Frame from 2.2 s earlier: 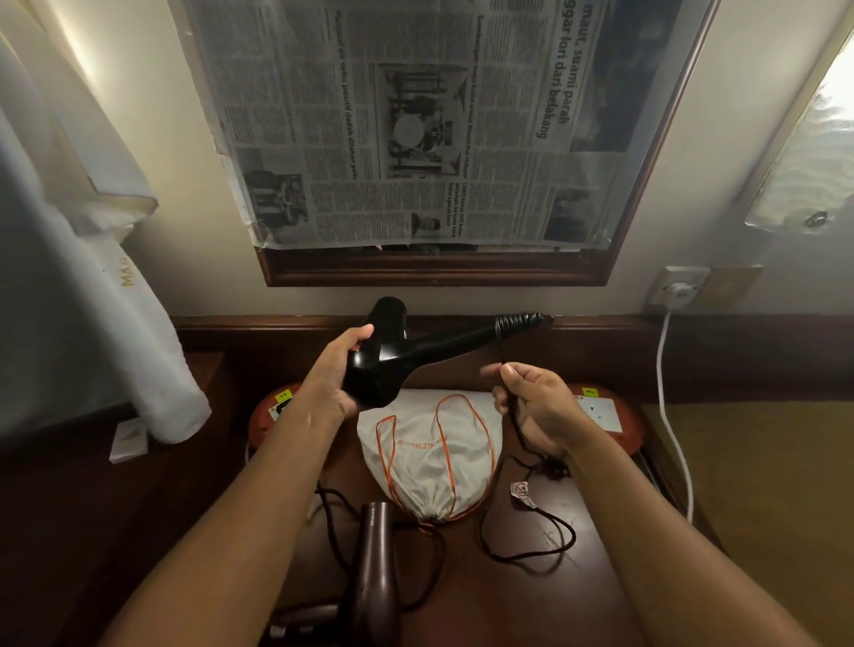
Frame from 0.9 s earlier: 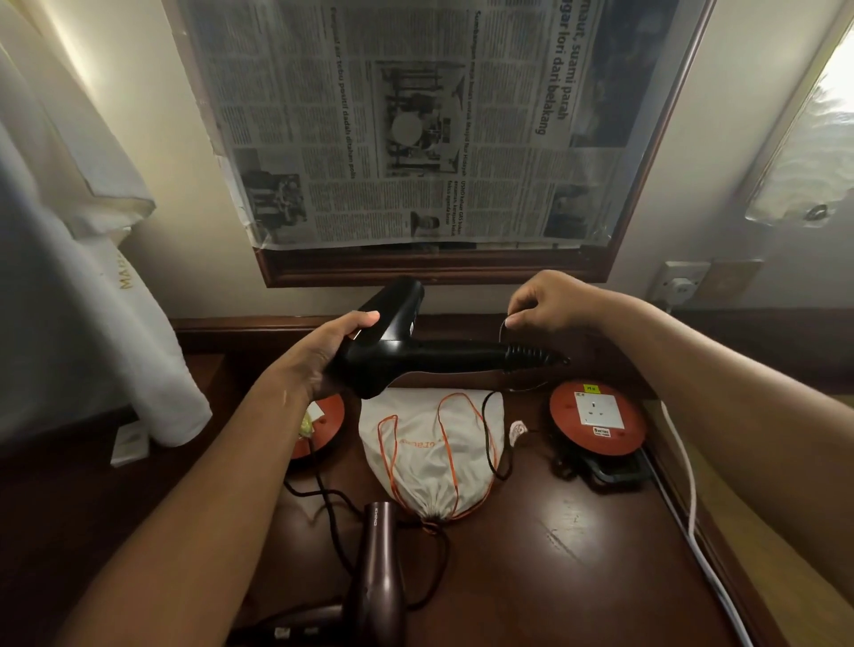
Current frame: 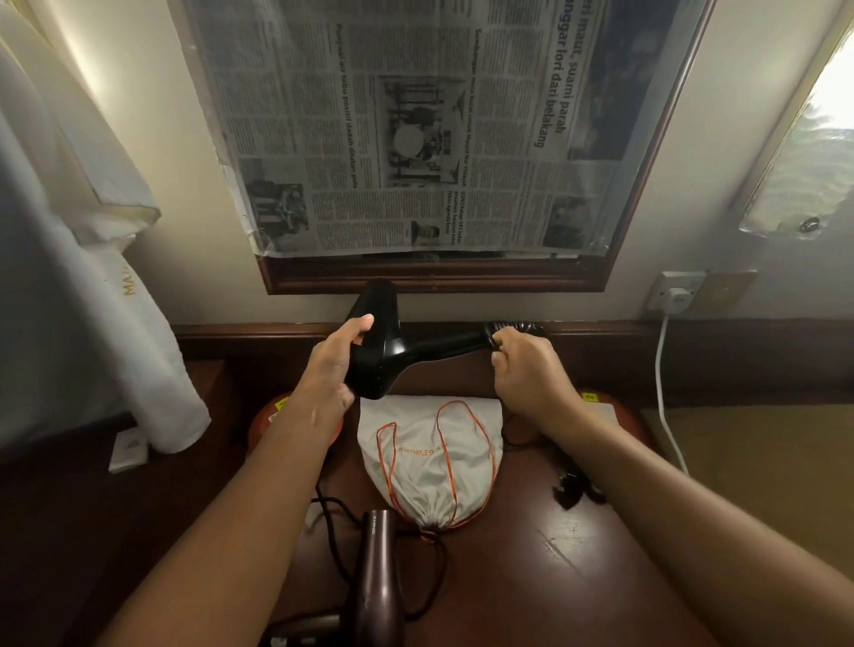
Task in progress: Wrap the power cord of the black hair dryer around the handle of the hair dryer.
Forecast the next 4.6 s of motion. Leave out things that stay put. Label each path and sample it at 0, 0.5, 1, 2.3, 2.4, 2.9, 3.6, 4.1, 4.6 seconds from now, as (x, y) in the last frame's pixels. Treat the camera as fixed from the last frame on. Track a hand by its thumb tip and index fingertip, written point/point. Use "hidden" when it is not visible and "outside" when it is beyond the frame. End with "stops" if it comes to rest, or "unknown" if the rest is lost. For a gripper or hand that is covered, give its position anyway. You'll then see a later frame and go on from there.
black hair dryer's power cord: (499, 339) (494, 368) (501, 352) (504, 337) (500, 334) (494, 362) (499, 363) (518, 348) (516, 348)
left hand: (376, 320)/(372, 331) (367, 318)/(375, 330) (369, 316)/(387, 333) (380, 317)/(378, 330) (376, 317)/(375, 328) (375, 319)/(371, 328) (371, 317)/(388, 332) (371, 328)/(386, 355) (385, 337)/(392, 349)
right hand: (497, 347)/(498, 359) (495, 369)/(476, 373) (491, 353)/(501, 389) (497, 320)/(512, 332) (502, 324)/(509, 341) (491, 371)/(484, 387) (495, 365)/(492, 387) (514, 359)/(516, 365) (509, 338)/(528, 341)

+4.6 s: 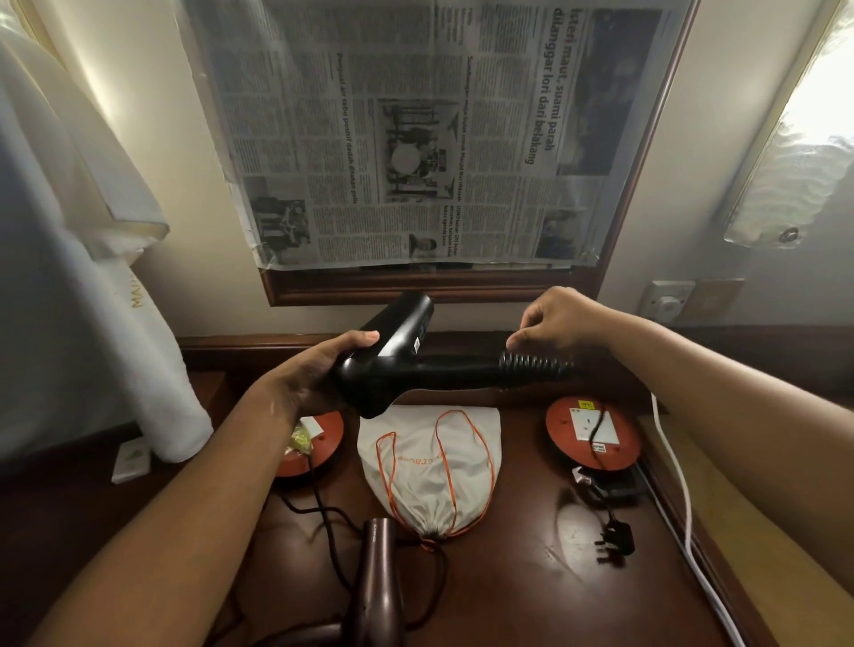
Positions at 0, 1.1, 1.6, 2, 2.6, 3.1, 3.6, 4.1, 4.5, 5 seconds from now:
black hair dryer: (394, 364) (384, 350) (391, 339) (390, 346) (392, 360) (399, 369) (394, 364) (390, 347) (394, 341) (396, 337)
black hair dryer's power cord: (511, 355) (485, 340) (491, 362) (496, 364) (518, 368) (498, 350) (489, 350) (494, 342) (494, 356) (490, 369)
left hand: (385, 344)/(391, 357) (378, 326)/(374, 336) (380, 314)/(383, 328) (380, 318)/(392, 336) (378, 332)/(393, 353) (390, 338)/(394, 357) (391, 334)/(382, 353) (384, 319)/(377, 329) (386, 313)/(378, 322) (385, 309)/(389, 321)
right hand: (504, 345)/(523, 347) (492, 355)/(488, 357) (489, 365)/(477, 395) (496, 370)/(478, 385) (527, 380)/(531, 386) (500, 335)/(509, 336) (489, 330)/(496, 331) (505, 345)/(503, 355) (489, 366)/(486, 381) (489, 382)/(469, 388)

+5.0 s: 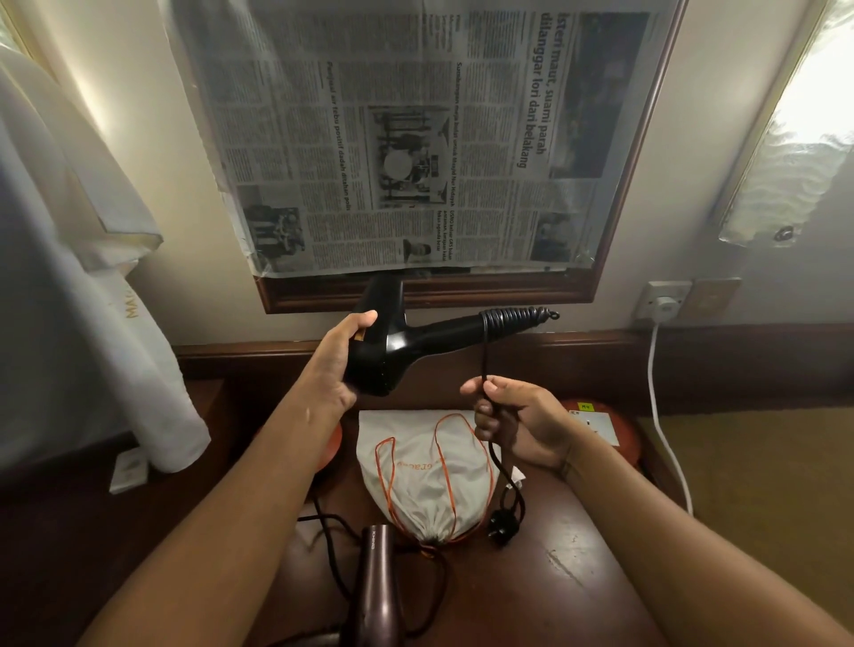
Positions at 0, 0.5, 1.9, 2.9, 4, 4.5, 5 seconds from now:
black hair dryer: (390, 343) (388, 347) (395, 362) (388, 344) (375, 328) (391, 344) (405, 349)
black hair dryer's power cord: (484, 374) (479, 367) (495, 350) (475, 361) (476, 368) (500, 345) (498, 350)
left hand: (378, 315)/(383, 327) (375, 319)/(390, 334) (391, 330)/(387, 344) (376, 318)/(374, 327) (359, 302)/(367, 313) (377, 313)/(396, 328) (405, 320)/(400, 331)
right hand: (484, 387)/(463, 393) (469, 376)/(472, 417) (486, 335)/(510, 343) (471, 367)/(475, 411) (490, 383)/(485, 410) (488, 326)/(518, 331) (487, 336)/(523, 327)

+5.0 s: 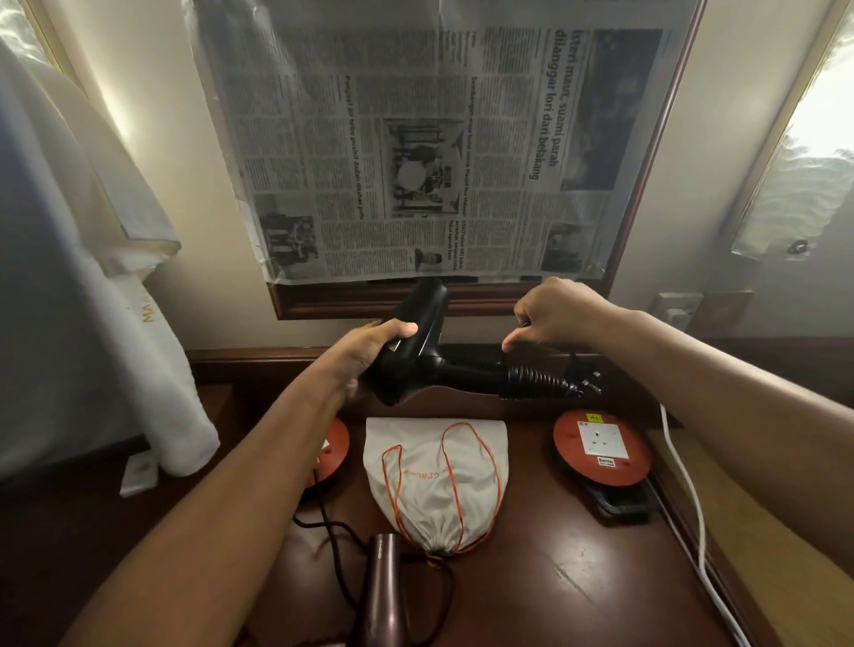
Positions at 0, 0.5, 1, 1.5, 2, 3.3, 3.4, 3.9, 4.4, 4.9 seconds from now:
black hair dryer: (416, 358) (408, 341) (404, 350) (402, 342) (404, 351) (418, 376) (419, 373) (413, 351) stops
black hair dryer's power cord: (510, 360) (501, 349) (492, 373) (491, 385) (493, 386) (504, 362) (500, 366) (497, 346) (501, 355) (507, 348)
left hand: (417, 329)/(411, 339) (406, 315)/(387, 312) (397, 327)/(385, 331) (393, 320)/(385, 326) (392, 326)/(400, 340) (413, 346)/(410, 359) (418, 345)/(406, 351) (406, 325)/(396, 333) (405, 322)/(407, 335) (405, 316)/(416, 330)
right hand: (499, 346)/(535, 337) (504, 362)/(504, 365) (484, 378)/(486, 406) (494, 407)/(480, 423) (500, 403)/(488, 425) (503, 344)/(530, 331) (497, 344)/(524, 333) (504, 344)/(509, 351) (496, 387)/(484, 394) (507, 386)/(509, 401)

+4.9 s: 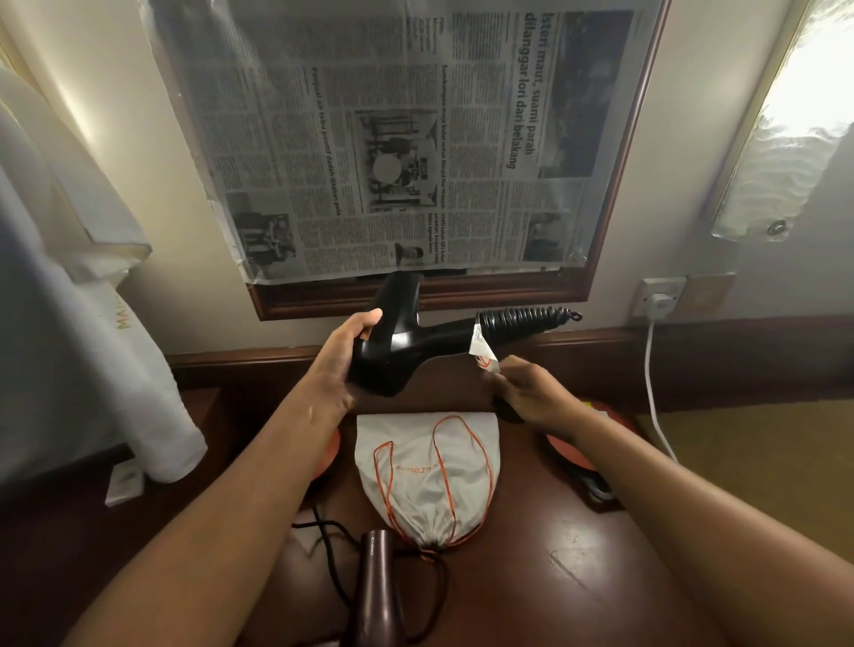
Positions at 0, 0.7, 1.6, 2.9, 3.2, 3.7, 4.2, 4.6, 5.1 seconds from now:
black hair dryer: (398, 344) (416, 385) (464, 437) (509, 534) (502, 537) (507, 533) stops
black hair dryer's power cord: (488, 340) (514, 409) (572, 455) (583, 547) (576, 545) (568, 545) (559, 531) (557, 530) (582, 525)
left hand: (383, 312)/(397, 326) (404, 354)/(417, 370) (470, 423)/(454, 415) (524, 512)/(498, 498) (509, 515)/(487, 502) (512, 502)/(491, 490) (511, 505)/(492, 487) (513, 504)/(493, 489) (462, 473)/(442, 456)
right hand: (489, 379)/(492, 393) (502, 390)/(508, 377) (517, 430)/(511, 434) (571, 531)/(579, 528) (565, 525)/(594, 533) (571, 508)/(613, 512) (570, 502)/(565, 502) (571, 503)/(569, 509) (518, 478)/(517, 469)

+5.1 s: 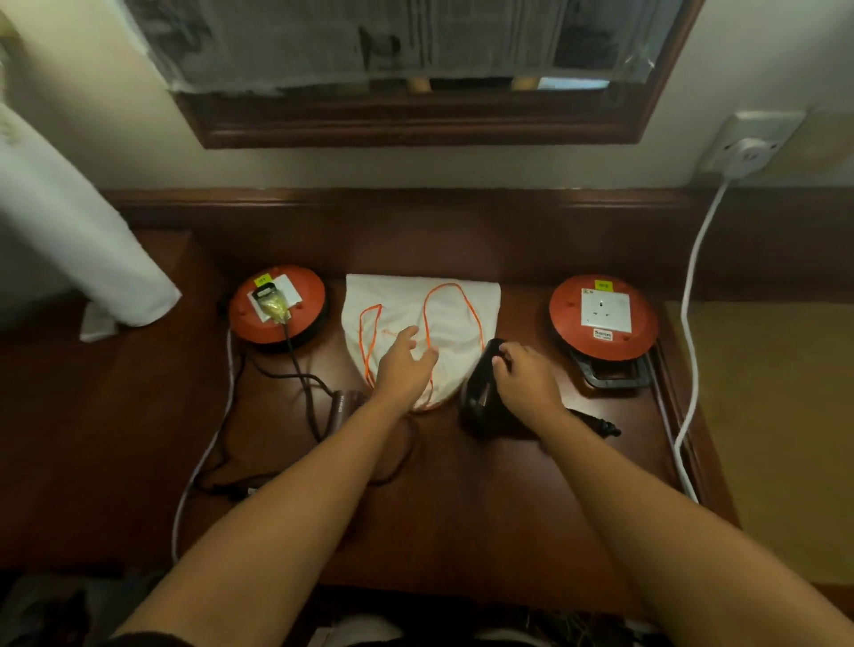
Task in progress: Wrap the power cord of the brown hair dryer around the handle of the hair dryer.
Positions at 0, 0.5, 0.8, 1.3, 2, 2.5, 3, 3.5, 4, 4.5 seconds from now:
black hair dryer: (488, 400) (504, 360) stops
brown hair dryer's plug and cord: (272, 302) (272, 302) (272, 302) (271, 299) (271, 300) (266, 297) (268, 295) (268, 288) (269, 277) (341, 302)
left hand: (434, 347)/(416, 327) (283, 322)/(253, 292) (245, 313)/(222, 287) (250, 309)/(239, 287) (254, 317)/(237, 291) (253, 317)/(235, 292) (253, 320)/(240, 296) (254, 322)/(240, 297) (242, 326)/(241, 309) (256, 390)/(251, 351)
right hand: (497, 359)/(500, 348) (317, 317)/(340, 278) (260, 305)/(285, 276) (261, 305)/(279, 274) (259, 309)/(273, 275) (248, 305)/(268, 273) (254, 300)/(275, 273) (251, 295)/(275, 275) (245, 283)/(269, 270) (314, 295)/(340, 297)

